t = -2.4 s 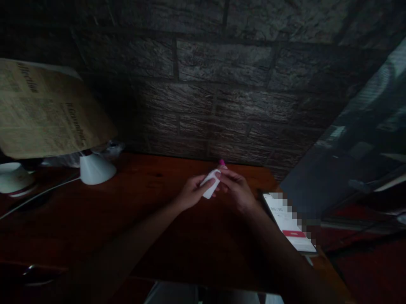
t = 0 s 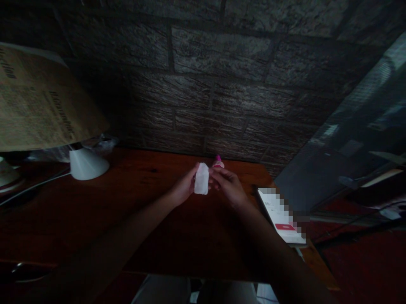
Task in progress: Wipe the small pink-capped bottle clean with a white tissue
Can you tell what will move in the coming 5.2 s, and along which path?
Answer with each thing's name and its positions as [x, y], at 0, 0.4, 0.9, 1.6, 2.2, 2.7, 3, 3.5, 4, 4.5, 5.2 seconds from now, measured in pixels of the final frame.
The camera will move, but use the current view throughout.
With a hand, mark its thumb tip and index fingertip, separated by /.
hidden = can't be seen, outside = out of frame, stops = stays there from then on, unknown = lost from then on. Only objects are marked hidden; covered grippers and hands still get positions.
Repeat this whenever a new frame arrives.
white tissue: [202, 179] [196, 180] [197, 180] [200, 179] [199, 182] [198, 184] stops
left hand: [199, 163]/[210, 171] [198, 166]/[206, 175] [199, 164]/[206, 174] [199, 164]/[208, 174] [202, 166]/[207, 176] [203, 168]/[206, 179] [202, 167]/[205, 181] [208, 169]/[208, 185] [207, 168]/[207, 187] [205, 165]/[207, 185] [204, 166]/[208, 186]

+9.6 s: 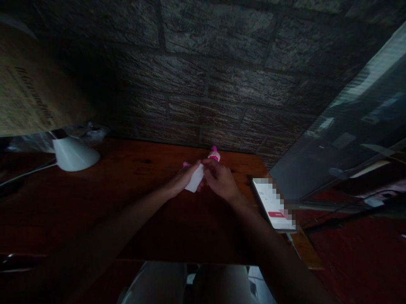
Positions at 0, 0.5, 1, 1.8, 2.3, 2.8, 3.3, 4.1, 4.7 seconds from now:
white tissue: [195, 179] [196, 178] [194, 177] [195, 177] [198, 176] [202, 170] [199, 172] [201, 185] [202, 190]
left hand: [201, 160]/[204, 178] [200, 159]/[205, 176] [197, 156]/[201, 169] [201, 157]/[205, 178] [201, 158]/[210, 177] [201, 160]/[210, 175] [201, 160]/[210, 170] [207, 169]/[210, 186] [209, 173]/[207, 196]
right hand: [206, 170]/[200, 164] [206, 164]/[201, 161] [197, 168]/[196, 168] [197, 167]/[195, 169] [203, 163]/[202, 164] [204, 161]/[205, 167] [202, 163]/[202, 167] [207, 156]/[200, 164] [194, 180]/[193, 178]

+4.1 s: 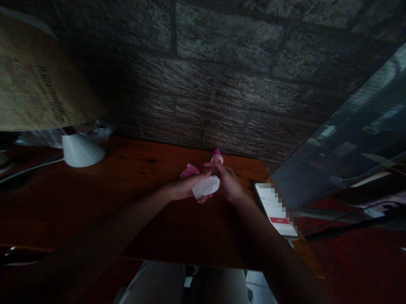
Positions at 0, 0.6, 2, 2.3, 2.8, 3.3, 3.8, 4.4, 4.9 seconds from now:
white tissue: [206, 187] [206, 191] [206, 202] [209, 212] [209, 210] [208, 209] [208, 205] [208, 205] [211, 219]
left hand: [212, 171]/[214, 188] [214, 175]/[211, 198] [217, 190]/[207, 212] [220, 203]/[204, 221] [221, 199]/[204, 220] [220, 198]/[206, 218] [219, 194]/[207, 214] [219, 195]/[206, 215] [222, 212]/[207, 226]
right hand: [213, 159]/[204, 165] [199, 181]/[197, 179] [197, 190]/[191, 183] [198, 189]/[190, 183] [200, 178]/[195, 179] [201, 180]/[197, 183] [202, 187]/[196, 186] [202, 188]/[197, 187] [199, 192]/[191, 188]

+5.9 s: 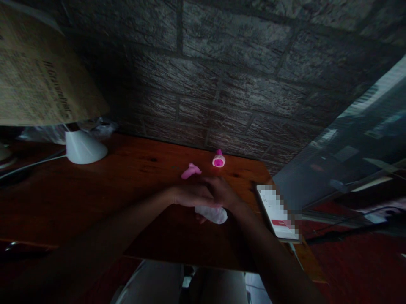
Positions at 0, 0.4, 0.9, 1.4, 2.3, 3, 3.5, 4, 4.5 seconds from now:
white tissue: [212, 215] [212, 214] [212, 213] [222, 235] [209, 183] [201, 171] stops
left hand: [224, 207]/[205, 223] [224, 207]/[207, 222] [223, 208]/[207, 221] [231, 237]/[211, 236] [214, 169]/[213, 190] [204, 156]/[208, 170] [210, 159]/[214, 170] stops

